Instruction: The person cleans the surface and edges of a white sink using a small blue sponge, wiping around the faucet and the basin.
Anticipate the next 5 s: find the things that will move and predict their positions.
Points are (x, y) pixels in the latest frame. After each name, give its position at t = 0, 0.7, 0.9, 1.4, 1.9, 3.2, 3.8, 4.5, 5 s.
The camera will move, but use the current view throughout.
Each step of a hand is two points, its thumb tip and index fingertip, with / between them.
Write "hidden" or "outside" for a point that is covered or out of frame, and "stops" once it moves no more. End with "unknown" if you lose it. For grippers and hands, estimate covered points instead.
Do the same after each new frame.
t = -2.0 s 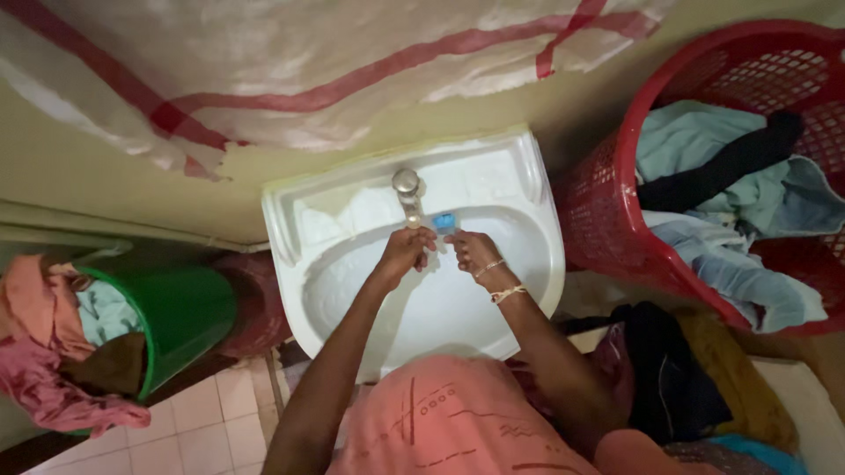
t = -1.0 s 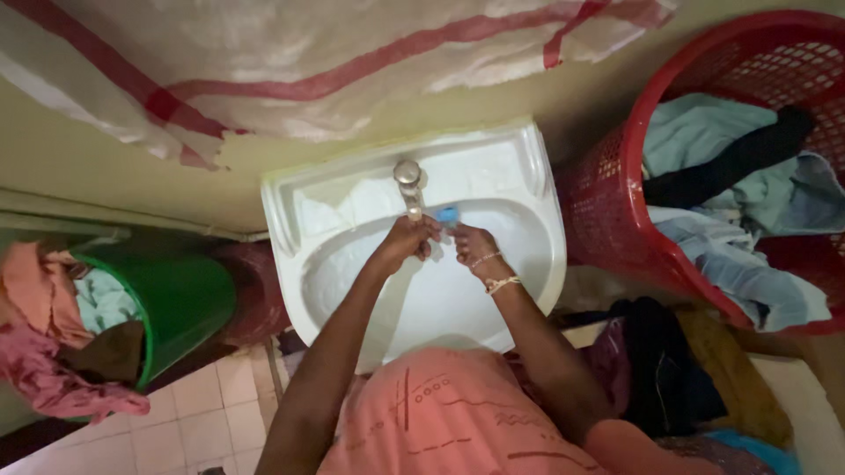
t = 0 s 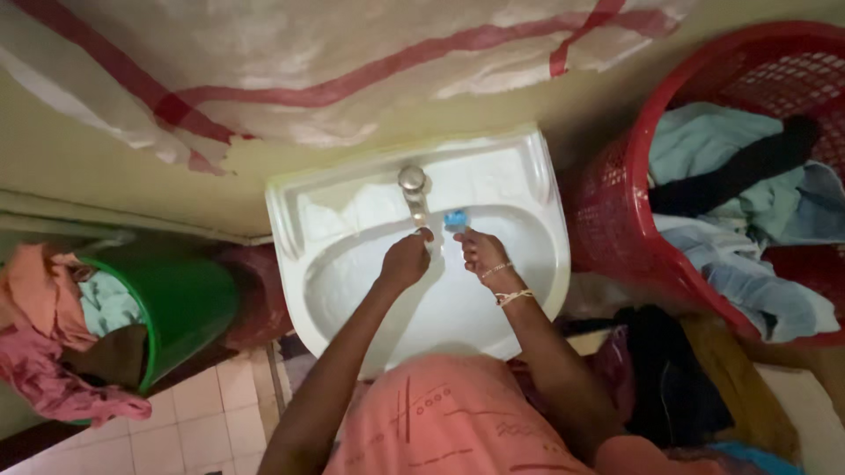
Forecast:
small blue scrubbing brush: (456, 220) (449, 223) (443, 223) (455, 217) (461, 227) (469, 224) (472, 227) (459, 224) (470, 218)
left hand: (422, 248)/(428, 236) (440, 247)/(444, 245) (442, 243)/(443, 243) (435, 255)/(436, 254) (434, 255)/(435, 254) (416, 251)/(422, 243) (415, 233)/(403, 229) (436, 190)/(420, 168) (416, 215)/(410, 181)
right hand: (462, 224)/(453, 232) (456, 228)/(447, 239) (452, 226)/(446, 234) (467, 216)/(454, 227) (465, 235)/(463, 239) (472, 220)/(464, 230) (474, 221)/(465, 230) (461, 222)/(452, 233) (478, 221)/(469, 219)

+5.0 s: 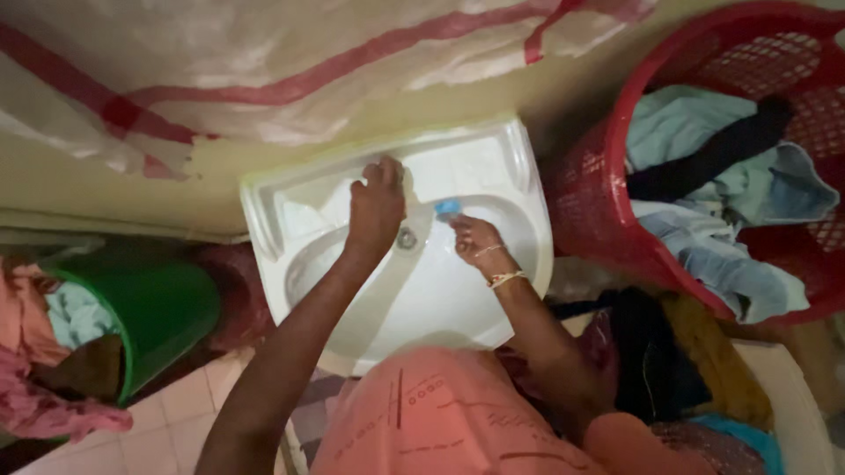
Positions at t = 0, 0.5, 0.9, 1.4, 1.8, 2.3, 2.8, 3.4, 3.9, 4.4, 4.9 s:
small blue scrubbing brush: (448, 208) (491, 204) (504, 210) (509, 211) (418, 211) (430, 211) (443, 211) (491, 215) (484, 215) (479, 207) (496, 197)
left hand: (393, 208)/(384, 174) (396, 200)/(395, 193) (397, 201)/(391, 176) (387, 196)/(385, 173) (387, 201)/(386, 175) (388, 200)/(390, 178) (388, 205)/(387, 189) (391, 201)/(392, 188) (396, 198)/(392, 174) (392, 198)/(387, 164) (391, 202)/(391, 185)
right hand: (456, 211)/(447, 210) (500, 198)/(488, 201) (506, 205)/(496, 207) (517, 211)/(502, 204) (431, 226)/(432, 233) (406, 224)/(393, 231) (462, 210)/(441, 203) (499, 215)/(492, 214) (475, 202)/(470, 199) (481, 203)/(470, 203) (503, 216)/(507, 211)

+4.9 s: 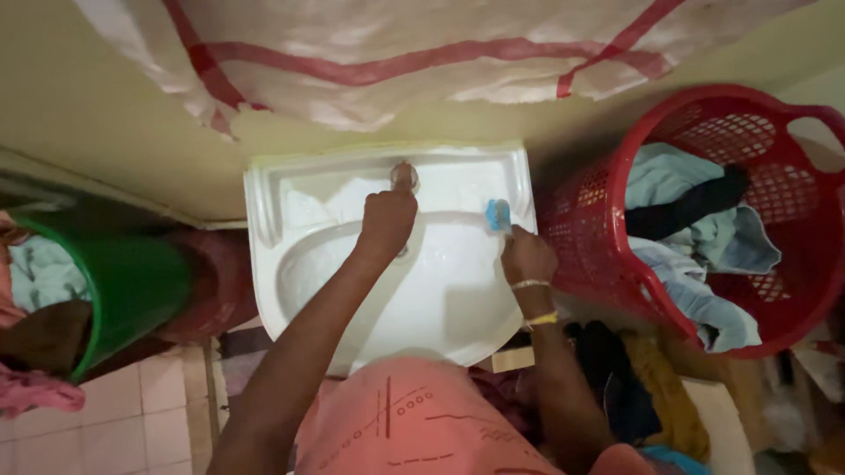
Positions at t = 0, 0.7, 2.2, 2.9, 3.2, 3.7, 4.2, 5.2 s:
small blue scrubbing brush: (498, 216) (442, 186) (509, 218) (428, 185) (438, 181) (452, 168) (506, 175) (487, 188)
right hand: (503, 234)/(505, 230) (450, 206)/(454, 211) (513, 238)/(514, 238) (448, 204)/(449, 191) (456, 204)/(463, 187) (468, 181)/(467, 170) (512, 191)/(510, 199) (503, 198)/(504, 205)

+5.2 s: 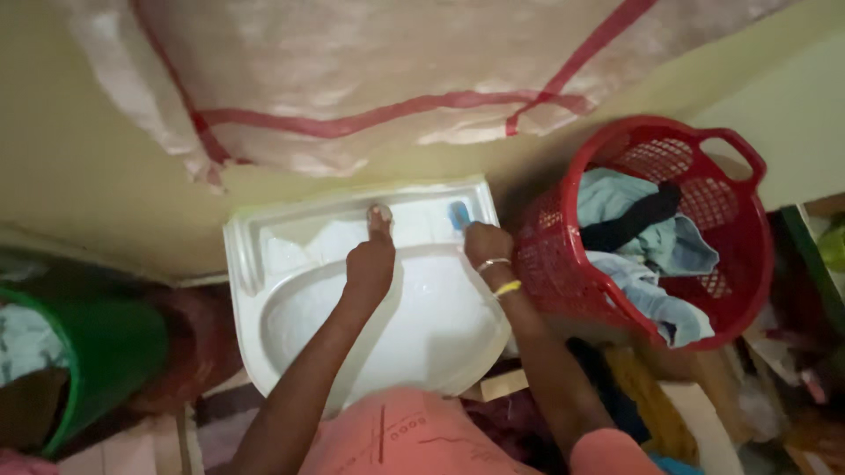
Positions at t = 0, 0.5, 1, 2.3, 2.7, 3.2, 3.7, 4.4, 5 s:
small blue scrubbing brush: (459, 216) (479, 235) (419, 211) (403, 263) (350, 275) (352, 230) (339, 217) (350, 206) (313, 222)
left hand: (373, 254)/(380, 217) (374, 254)/(379, 216) (376, 254)/(379, 216) (367, 264)/(360, 251) (363, 295)/(373, 305) (337, 251)/(339, 250) (325, 246)/(326, 240) (338, 231)/(337, 237) (292, 253)/(294, 250)
right hand: (475, 225)/(476, 231) (486, 251)/(487, 259) (425, 222)/(426, 231) (416, 275)/(422, 283) (367, 303)/(372, 301) (402, 247)/(379, 214) (399, 251)/(381, 216) (391, 251)/(383, 216) (389, 257)/(380, 214)

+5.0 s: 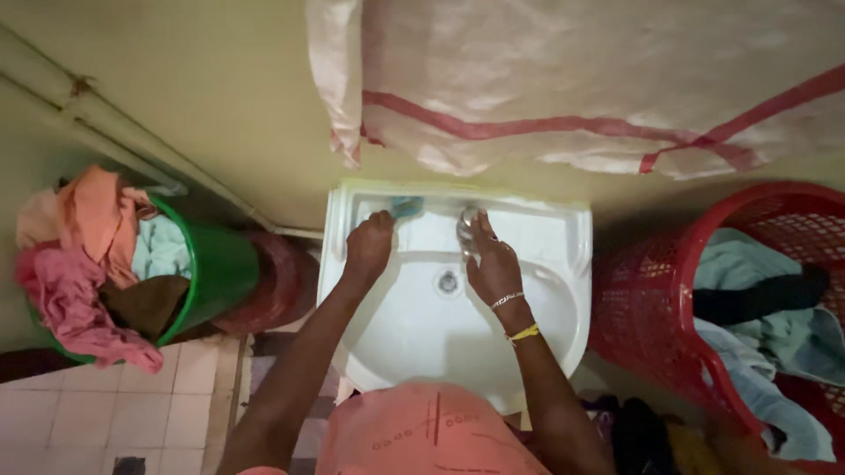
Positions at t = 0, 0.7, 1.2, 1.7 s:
small blue scrubbing brush: (405, 207) (440, 203) (363, 203) (360, 207)
left hand: (379, 231)/(382, 228) (417, 224)/(418, 223) (361, 226)/(365, 232) (360, 234)/(363, 240)

